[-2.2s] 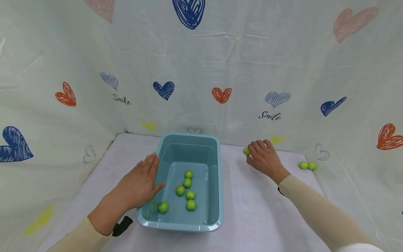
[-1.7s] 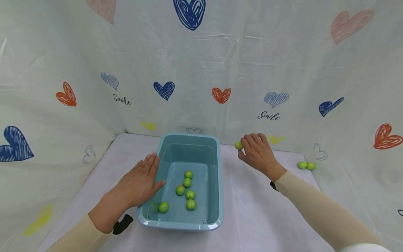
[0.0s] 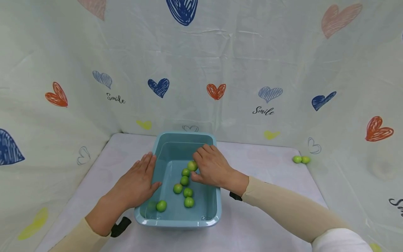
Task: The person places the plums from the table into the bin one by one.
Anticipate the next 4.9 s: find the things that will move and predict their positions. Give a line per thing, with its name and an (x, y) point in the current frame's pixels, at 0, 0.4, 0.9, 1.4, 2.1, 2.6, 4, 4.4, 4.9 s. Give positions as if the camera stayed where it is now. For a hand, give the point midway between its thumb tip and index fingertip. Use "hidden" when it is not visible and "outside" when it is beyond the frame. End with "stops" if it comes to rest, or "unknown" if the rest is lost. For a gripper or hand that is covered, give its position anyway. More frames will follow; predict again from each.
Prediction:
green plum: (193, 166) (193, 166) (198, 193) stops
right hand: (194, 169) (194, 169) (195, 168) (196, 163) (238, 140) (277, 142) (302, 155) (300, 157) (300, 161)

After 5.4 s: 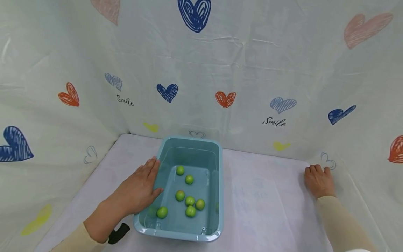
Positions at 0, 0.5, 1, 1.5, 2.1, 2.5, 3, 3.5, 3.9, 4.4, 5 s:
green plum: hidden hidden hidden hidden (292, 171) (284, 170) (272, 169) (263, 165) (259, 162) (254, 160) (249, 159)
right hand: (312, 177) (312, 176) (313, 177) (310, 176) (296, 172) (289, 172) (276, 171) (266, 167) (262, 163) (258, 161) (253, 158)

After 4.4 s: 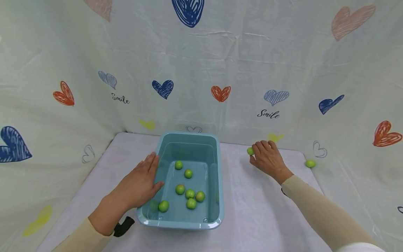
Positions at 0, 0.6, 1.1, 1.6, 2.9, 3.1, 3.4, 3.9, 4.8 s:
green plum: (251, 151) (246, 150) (236, 146) (215, 148) (194, 163) (194, 163) (174, 166) stops
right hand: (254, 153) (249, 151) (238, 148) (217, 149) (194, 166) (194, 166) (194, 166) (194, 165) (235, 145)

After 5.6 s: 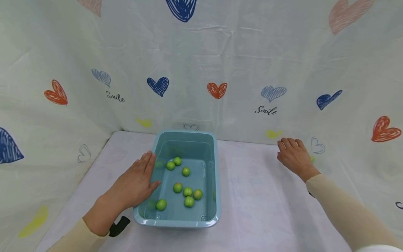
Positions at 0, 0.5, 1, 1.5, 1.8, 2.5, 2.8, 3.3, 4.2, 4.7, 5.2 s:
green plum: (312, 160) hidden hidden hidden hidden hidden hidden hidden (253, 157) (248, 155) (245, 152)
right hand: (281, 149) (304, 155) (311, 157) (308, 158) (309, 161) (300, 160) (294, 159) (282, 156) (257, 157) (251, 155) (247, 152)

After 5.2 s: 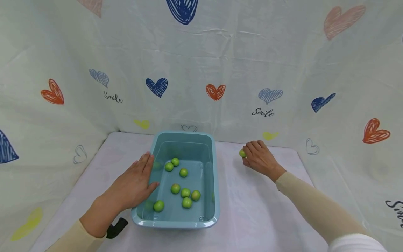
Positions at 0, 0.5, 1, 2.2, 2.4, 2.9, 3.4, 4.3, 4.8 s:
green plum: (242, 153) (237, 149) (220, 143) (191, 160) (191, 161) (190, 161) (190, 184) stops
right hand: (244, 153) (238, 149) (220, 143) (190, 160) (190, 161) (190, 161) (189, 161) (206, 152) (210, 167)

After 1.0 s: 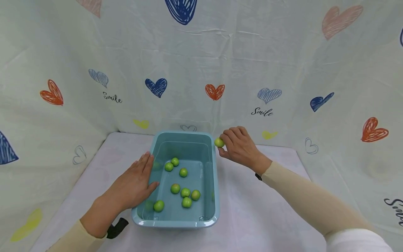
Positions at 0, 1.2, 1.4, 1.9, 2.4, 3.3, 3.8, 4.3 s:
green plum: (219, 143) (190, 160) (191, 160) (190, 161) (189, 184) stops
light blue plastic bin: (179, 179) (179, 179) (179, 179) (179, 179) (179, 179) (179, 179) (180, 179) (190, 179)
right hand: (220, 143) (190, 160) (190, 160) (190, 160) (189, 160) (206, 152) (210, 167) unknown

